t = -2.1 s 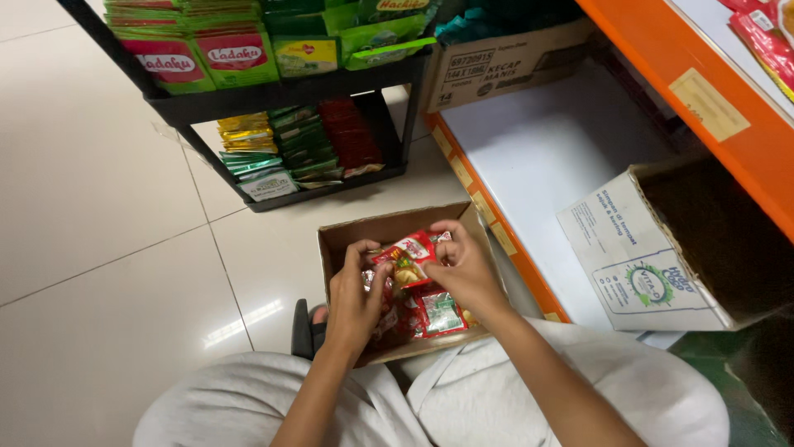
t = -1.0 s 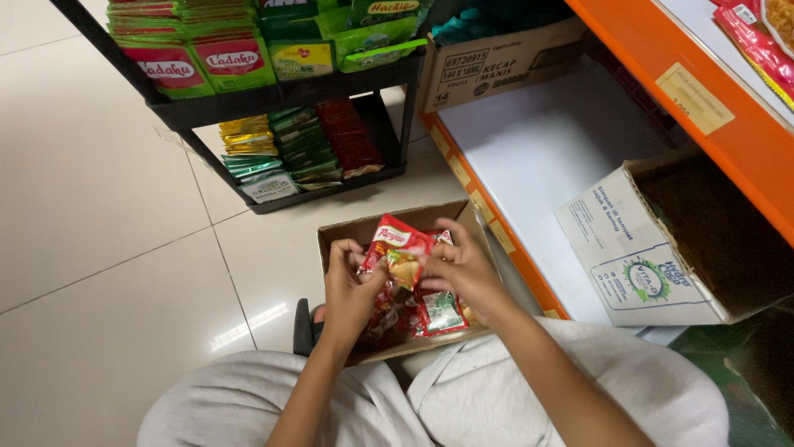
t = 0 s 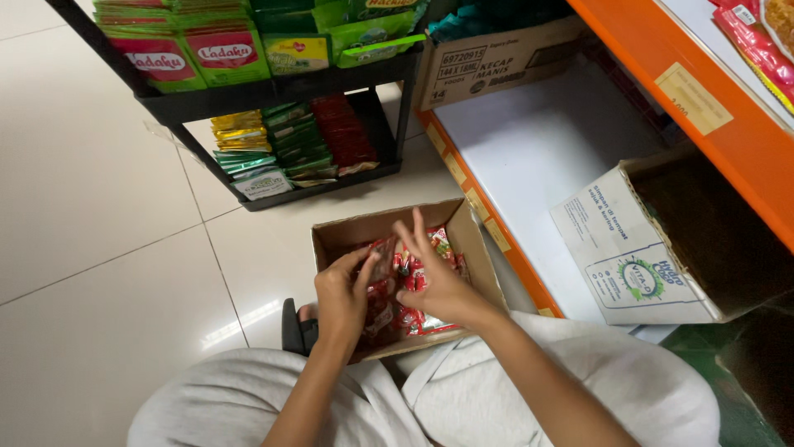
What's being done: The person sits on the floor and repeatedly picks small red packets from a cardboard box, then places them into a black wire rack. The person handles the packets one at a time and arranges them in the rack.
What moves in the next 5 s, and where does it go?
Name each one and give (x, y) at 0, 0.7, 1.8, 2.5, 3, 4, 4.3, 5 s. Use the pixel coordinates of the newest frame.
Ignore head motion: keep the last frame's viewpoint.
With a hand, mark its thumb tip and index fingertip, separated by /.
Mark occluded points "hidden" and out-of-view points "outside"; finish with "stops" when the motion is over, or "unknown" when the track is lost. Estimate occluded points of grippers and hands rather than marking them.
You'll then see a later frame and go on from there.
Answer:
red Royco seasoning packet: (383, 260) (398, 254) (403, 259) (412, 260) (399, 258) (407, 250) (410, 253) (405, 186)
left hand: (375, 255)/(373, 248) (382, 255)/(387, 247) (395, 266)/(393, 262) (387, 258)/(389, 245) (394, 257)/(398, 251) (394, 253)/(398, 250) (396, 256)/(398, 252) (371, 244)/(386, 235)
right hand: (400, 305)/(415, 207) (406, 256)/(436, 211) (413, 252)/(412, 237) (425, 241)/(431, 230) (435, 226)/(427, 220) (415, 246)/(420, 232) (414, 256)/(420, 237) (414, 195)/(409, 180)

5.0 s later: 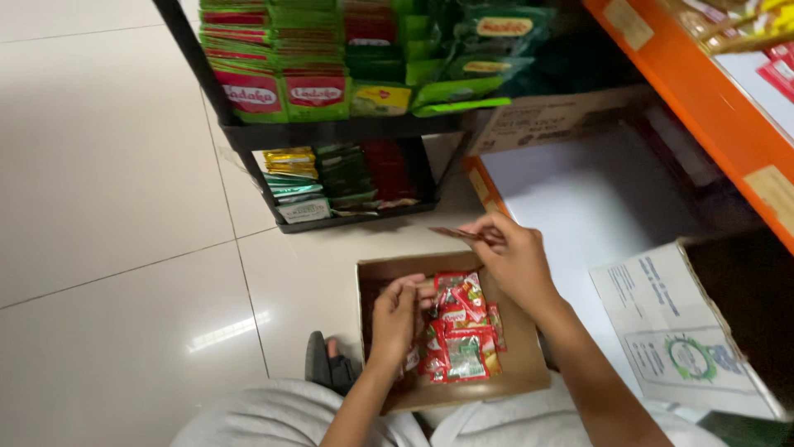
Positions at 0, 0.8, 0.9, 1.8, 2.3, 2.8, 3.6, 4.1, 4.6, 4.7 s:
red Royco seasoning packet: (459, 233) (385, 195) (386, 197) (385, 198) (388, 198) stops
left hand: (411, 284)/(425, 276) (414, 272)/(430, 269) (415, 274)/(430, 270) (416, 272)/(432, 270) (416, 272)/(433, 269) (416, 271)/(434, 268) (415, 272)/(431, 269) (408, 293)/(417, 279) (399, 325)/(395, 290) (399, 331)/(399, 285)
right hand: (466, 243)/(465, 228) (405, 203)/(385, 198) (406, 204)/(386, 200) (404, 205)/(397, 203) (410, 200)/(405, 200) (405, 201)/(401, 200) (413, 195)/(403, 193) (499, 272)/(483, 264) (493, 332)/(482, 324) (494, 334)/(483, 329)

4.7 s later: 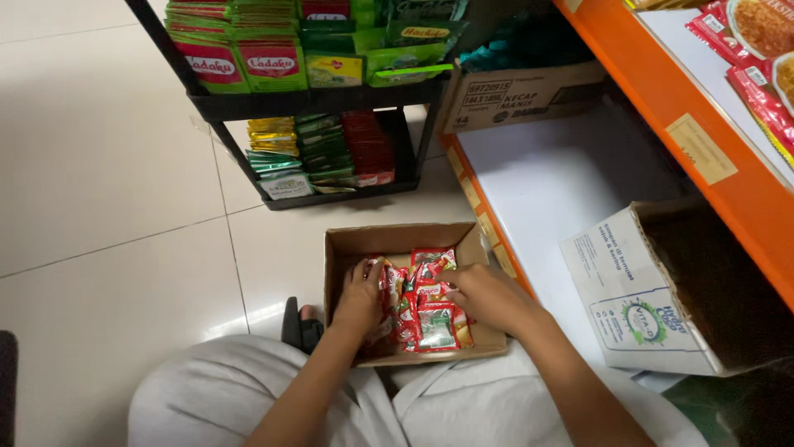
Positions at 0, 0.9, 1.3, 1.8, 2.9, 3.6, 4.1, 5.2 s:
red Royco seasoning packet: hidden (403, 281) (420, 274) (435, 259) (422, 271) (441, 283) (453, 279) (335, 215)
black tiered rack: (320, 101) (320, 101) (320, 101) (320, 101) (320, 101) (320, 101) (320, 101) (341, 114)
left hand: (378, 305)/(379, 262) (399, 275)/(394, 272) (413, 272)/(407, 279) (439, 272)/(430, 276) (435, 289)/(426, 276) (448, 291)/(449, 283) (436, 271)/(435, 262) (313, 209)/(279, 180)
right hand: (452, 298)/(444, 295) (446, 292)/(436, 252) (431, 268)/(430, 244) (450, 241)/(451, 218) (439, 271)/(445, 216) (441, 277)/(437, 235) (456, 268)/(454, 269) (444, 129)/(446, 122)

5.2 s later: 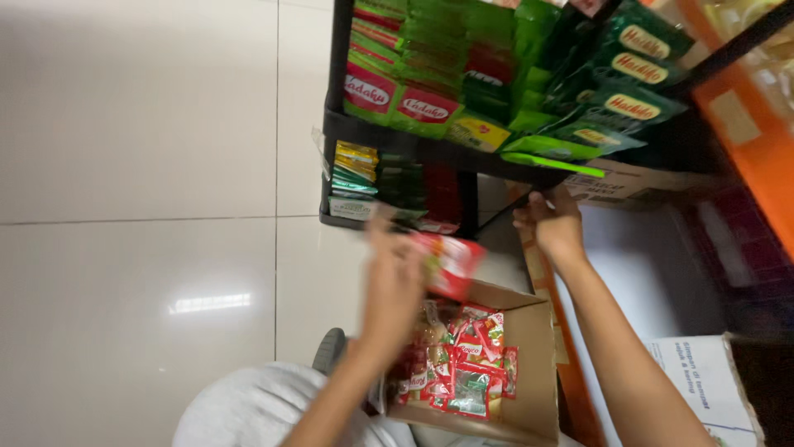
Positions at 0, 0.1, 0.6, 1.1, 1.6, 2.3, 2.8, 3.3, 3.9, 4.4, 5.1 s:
red Royco seasoning packet: (444, 264) (392, 229) (376, 187) (369, 161) (373, 229) (381, 282) (398, 281) (380, 256) (346, 247) (351, 243) (359, 248)
black tiered rack: (440, 151) (440, 153) (432, 149) (431, 125) (436, 126) (422, 134) (429, 135) (452, 138) stops
left hand: (426, 254)/(389, 211) (367, 220)/(307, 175) (359, 175)/(306, 127) (350, 142)/(303, 96) (352, 209)/(356, 190) (402, 246)/(408, 225) (411, 240)/(407, 225) (383, 217)/(380, 210) (337, 204)/(345, 206) (338, 199)/(349, 199) (347, 202)/(358, 202)
right hand: (535, 193)/(535, 186) (534, 196)/(534, 189) (511, 203)/(516, 199) (474, 222)/(475, 229) (454, 229)/(466, 237) (388, 268)/(407, 228) (500, 178)/(518, 149) (500, 187)/(511, 173) (450, 240)/(448, 227) (388, 217)/(384, 222) (399, 216)/(392, 218)

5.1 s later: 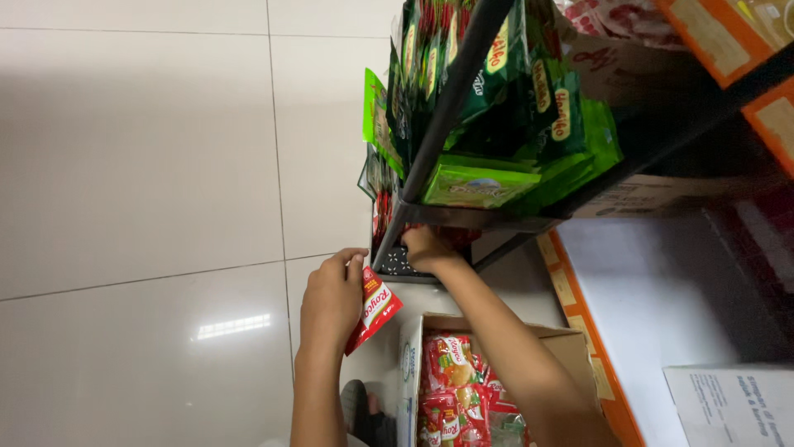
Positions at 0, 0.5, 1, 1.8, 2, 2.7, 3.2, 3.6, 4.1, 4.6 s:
red Royco seasoning packet: (372, 307) (403, 306) (487, 434) (470, 397) (467, 389) (478, 402) (486, 408) (492, 405) (445, 270) (396, 242)
left hand: (355, 258)/(366, 253) (382, 280)/(390, 269) (470, 407)/(464, 373) (487, 425)/(460, 380) (476, 393)/(467, 370) (481, 397)/(463, 370) (479, 395)/(473, 372) (477, 389)/(479, 365) (400, 341)/(405, 320) (405, 330)/(410, 311)
right hand: (412, 249)/(404, 251) (444, 271)/(426, 252) (505, 444)/(493, 410) (483, 419)/(488, 376) (485, 416)/(474, 395) (487, 414)/(488, 398) (494, 403)/(490, 388) (501, 404)/(501, 405) (465, 273)/(460, 265) (397, 224)/(400, 241)

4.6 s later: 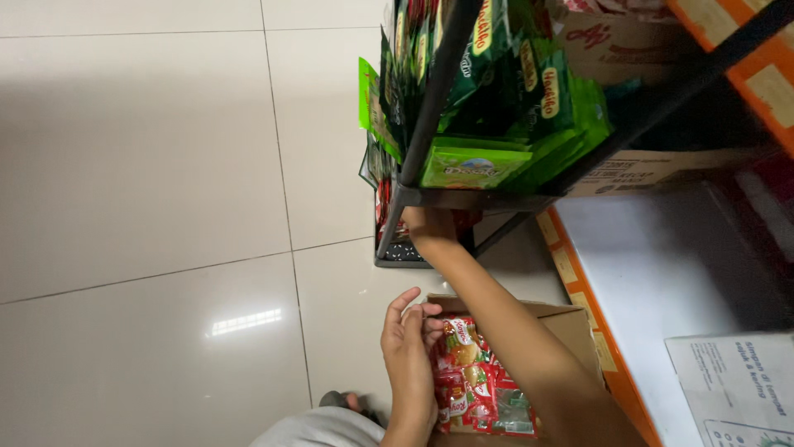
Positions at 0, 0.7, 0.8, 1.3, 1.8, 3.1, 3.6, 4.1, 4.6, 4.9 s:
red Royco seasoning packet: (460, 341) (460, 341) (460, 341) (466, 353) (521, 402) (520, 388) (529, 379) (534, 399) (531, 426) (515, 411)
left hand: (414, 308)/(419, 291) (413, 311)/(422, 295) (415, 311)/(424, 297) (423, 318)/(431, 306) (485, 384)/(481, 350) (502, 384)/(494, 398) (501, 371)/(495, 387) (529, 414)/(533, 397) (518, 388)/(482, 422) (514, 399)/(509, 398)
right hand: (402, 209)/(406, 226) (465, 272)/(467, 271) (485, 305)/(486, 305) (473, 358)/(469, 359) (553, 399)/(555, 407) (529, 412)/(570, 336) (546, 408)/(568, 346) (553, 408)/(578, 343) (548, 407)/(557, 365) (536, 400)/(536, 371)

